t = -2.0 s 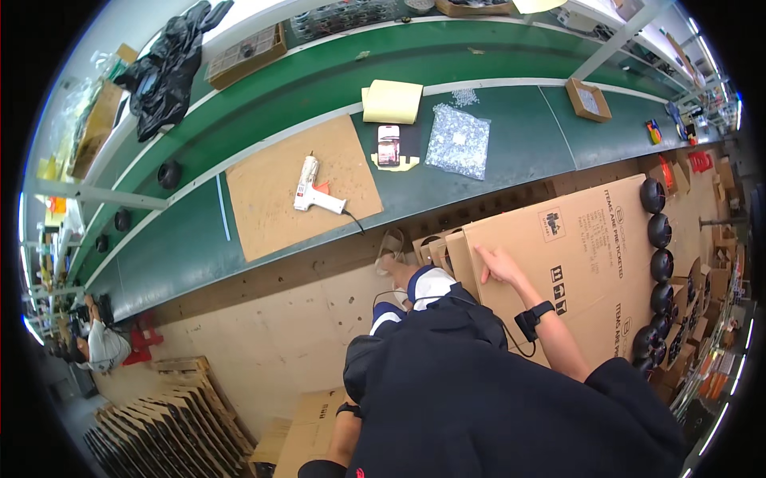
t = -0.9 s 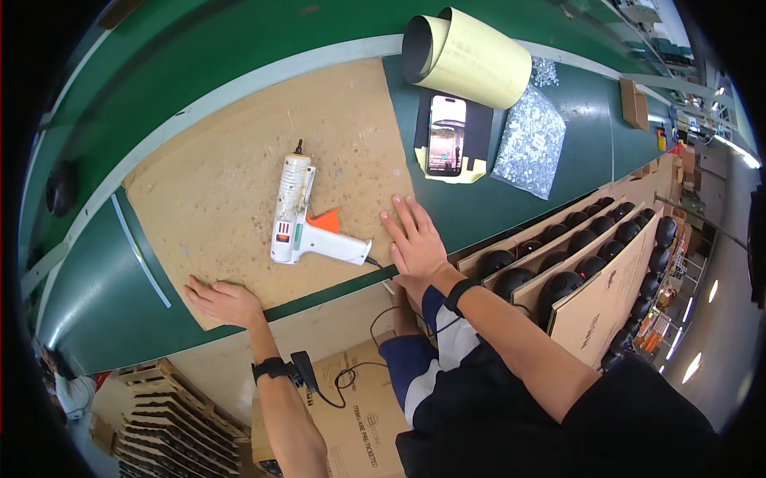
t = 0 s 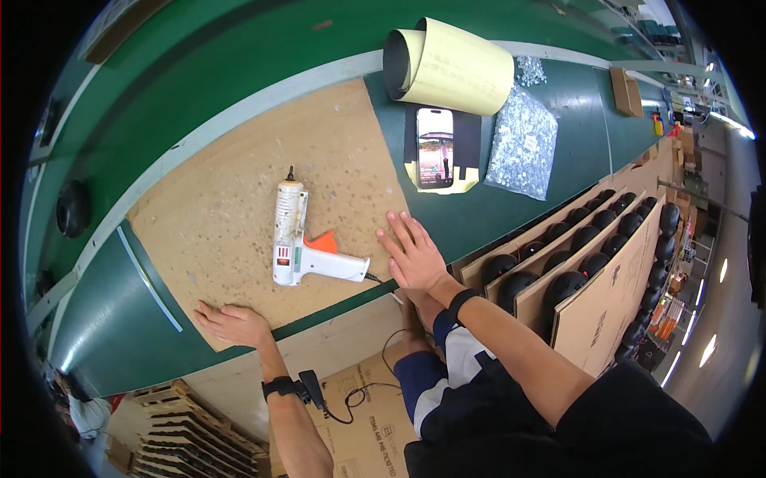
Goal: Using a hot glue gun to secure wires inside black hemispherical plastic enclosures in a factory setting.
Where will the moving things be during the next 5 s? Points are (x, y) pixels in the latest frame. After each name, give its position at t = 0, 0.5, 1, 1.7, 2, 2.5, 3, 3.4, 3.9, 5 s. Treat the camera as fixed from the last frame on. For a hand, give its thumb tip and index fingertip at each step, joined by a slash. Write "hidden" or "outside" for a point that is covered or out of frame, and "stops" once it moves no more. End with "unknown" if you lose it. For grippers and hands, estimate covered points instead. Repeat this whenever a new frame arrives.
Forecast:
white hot glue gun: (294, 241) (294, 241) (294, 241) (294, 241) (294, 241) (294, 241) (293, 239) (345, 275) (403, 304) (373, 390)
black round enclosure with wires: (73, 208) (73, 208) (73, 208) (73, 208) (73, 208) (102, 156) (102, 194) (207, 293) (275, 287) (269, 251)
left hand: (221, 307)/(198, 303) (221, 308)/(199, 304) (221, 308)/(198, 305) (217, 314)/(194, 313) (227, 312)/(202, 309) (112, 163)/(84, 145) (100, 214)/(83, 195) (157, 317)/(171, 286) (253, 322)/(227, 284) (307, 298)/(304, 285)
right hand: (392, 259)/(380, 230) (393, 261)/(380, 233) (392, 260)/(379, 233) (390, 265)/(377, 237) (397, 262)/(384, 235) (389, 267)/(379, 238) (338, 280)/(331, 236) (363, 325)/(357, 276) (392, 351)/(390, 313) (394, 425)/(397, 402)

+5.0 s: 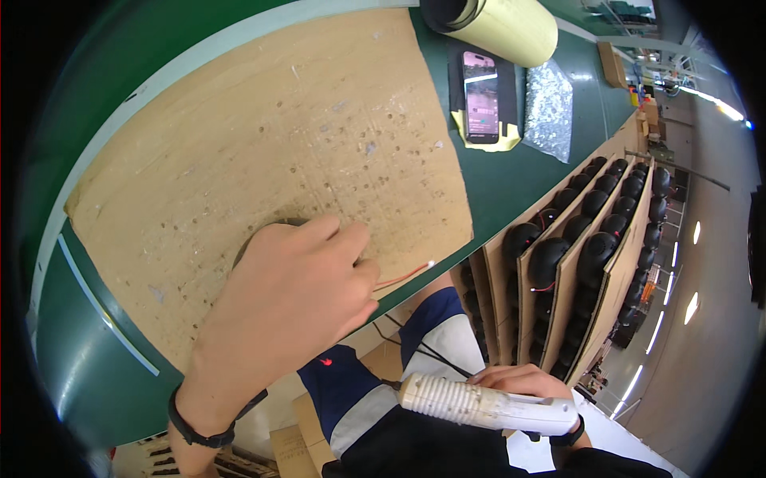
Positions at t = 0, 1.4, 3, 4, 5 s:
white hot glue gun: (485, 406) (368, 391) (390, 386) (355, 412) (371, 410)
black round enclosure with wires: (278, 233) (281, 317) stops
left hand: (357, 297)/(352, 277) (310, 255)/(313, 245) (250, 344)/(252, 325) (253, 306)/(248, 299) (249, 385)/(239, 371)
right hand: (497, 438)/(485, 408) (409, 417)/(406, 390) (425, 409)/(428, 392) (402, 426)/(399, 406) (404, 429)/(410, 413)

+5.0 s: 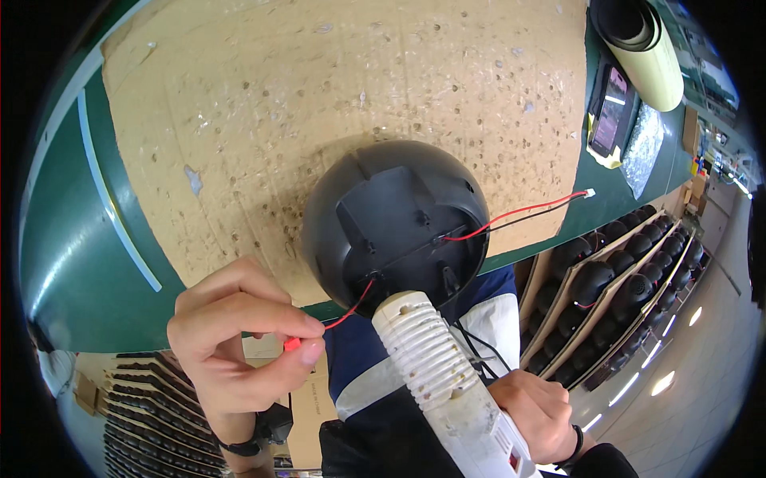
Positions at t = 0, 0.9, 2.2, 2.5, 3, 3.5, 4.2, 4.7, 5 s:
white hot glue gun: (452, 392) (556, 247) hidden hidden (478, 168) (478, 168) (534, 215) (599, 308) (589, 323)
black round enclosure with wires: (395, 229) (306, 265) (647, 328) (652, 320) (651, 340) hidden hidden hidden hidden
black round enclosure with wires: hidden hidden hidden hidden hidden hidden (167, 92) (456, 228) (464, 229)
left hand: (315, 341)/(314, 324) (322, 302)/(196, 198) (636, 329)/(653, 312) (631, 328)/(647, 313) (597, 402)/(602, 378) unknown
right hand: (470, 416)/(485, 401) (495, 267)/(520, 228) (587, 353)/(592, 353) (582, 355)/(588, 354) (583, 355)/(589, 355) (556, 345)/(587, 306) (514, 273)/(525, 219) (555, 350)/(554, 315) (547, 365)/(551, 332)

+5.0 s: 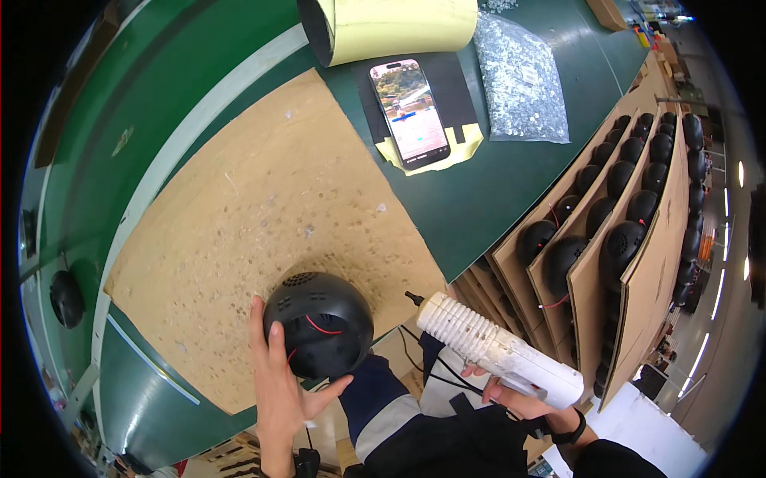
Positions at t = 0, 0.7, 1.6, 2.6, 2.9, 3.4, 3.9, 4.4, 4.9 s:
white hot glue gun: (498, 350) (434, 406) (398, 407) (381, 400) (386, 403) (397, 404) (391, 426) (373, 415) (379, 421)
left hand: (341, 374)/(267, 313) (287, 361)/(268, 317) (328, 284)/(329, 274) (305, 309)/(305, 295) (290, 326)/(284, 317) (281, 329)/(275, 307) (283, 348)/(286, 331) (300, 307)/(303, 295) (286, 325)/(285, 308)
right hand: (485, 398)/(472, 367) (453, 425)/(445, 394) (423, 429)/(423, 400) (415, 427)/(414, 402) (419, 429)/(421, 405) (422, 429)/(426, 404) (431, 440)/(429, 420) (418, 435)/(416, 416) (420, 435)/(420, 417)

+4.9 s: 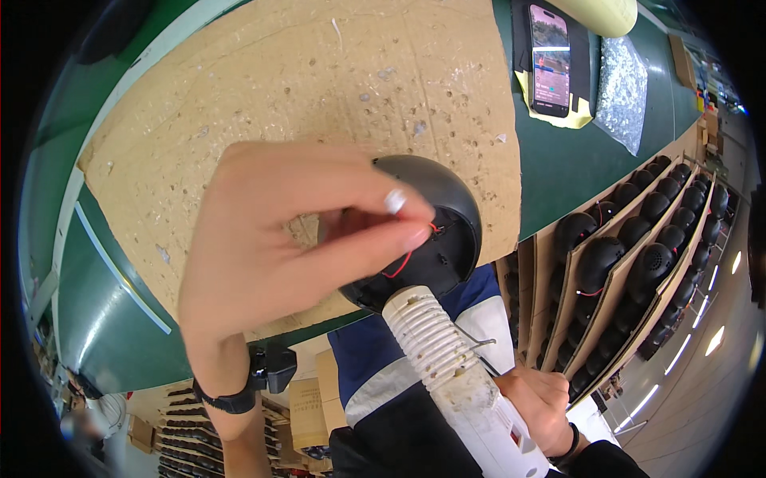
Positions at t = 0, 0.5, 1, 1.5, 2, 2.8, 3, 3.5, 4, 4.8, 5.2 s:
white hot glue gun: (464, 388) (472, 395) (489, 353) (351, 291) (365, 270) (503, 74) (407, 50) (300, 103) (302, 101) stops
translucent glue stick: (117, 272) (117, 272) (129, 287) hidden outside (561, 167) (358, 193) (270, 321) (258, 299) (245, 271) (245, 271)
black round enclosure with wires: (413, 233) (413, 233) (413, 233) (413, 233) (413, 233) (309, 275) (185, 353) (596, 393) (714, 329) (708, 289) hidden
left hand: (389, 238)/(400, 212) (298, 322)/(305, 285) (133, 282)/(133, 286) unknown
right hand: (480, 406)/(488, 384) (482, 414)/(492, 391) (502, 434)/(511, 407) (436, 461)/(458, 437) (451, 432)/(461, 397) (535, 125)/(533, 101) (427, 99)/(437, 60) (498, 284)/(515, 248) (632, 323)/(643, 314) (618, 323)/(635, 312) (619, 352)/(622, 344)

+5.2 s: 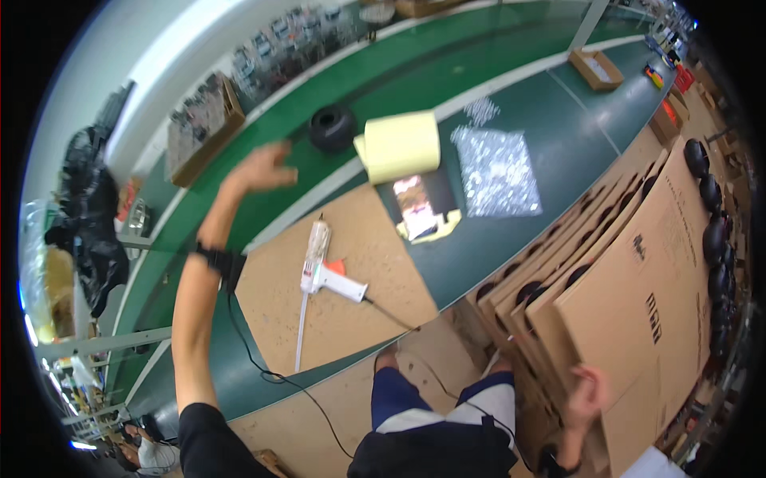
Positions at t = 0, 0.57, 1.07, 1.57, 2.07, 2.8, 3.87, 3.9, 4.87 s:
white hot glue gun: (320, 263) (320, 263) (338, 261) (401, 299) (396, 357) (376, 360) (356, 358) stops
translucent glue stick: (300, 332) (300, 332) (315, 340) (502, 401) (504, 469) outside (391, 457) stops
black round enclosure with wires: (332, 128) (327, 117) (226, 328) (350, 291) (342, 314) stops
left hand: (311, 180)/(307, 153) (330, 146)/(316, 120) (236, 345)/(232, 332) (352, 325)/(361, 311) (307, 324)/(307, 312) (328, 326)/(329, 307) (349, 293)/(345, 294) (349, 293)/(345, 294) (321, 326)/(319, 317)
right hand: (583, 378)/(581, 370) (355, 302)/(354, 271) (351, 286)/(354, 262) (408, 334)/(416, 321) (397, 386)/(400, 367) (385, 393)/(390, 371) (377, 387)/(383, 372) stops

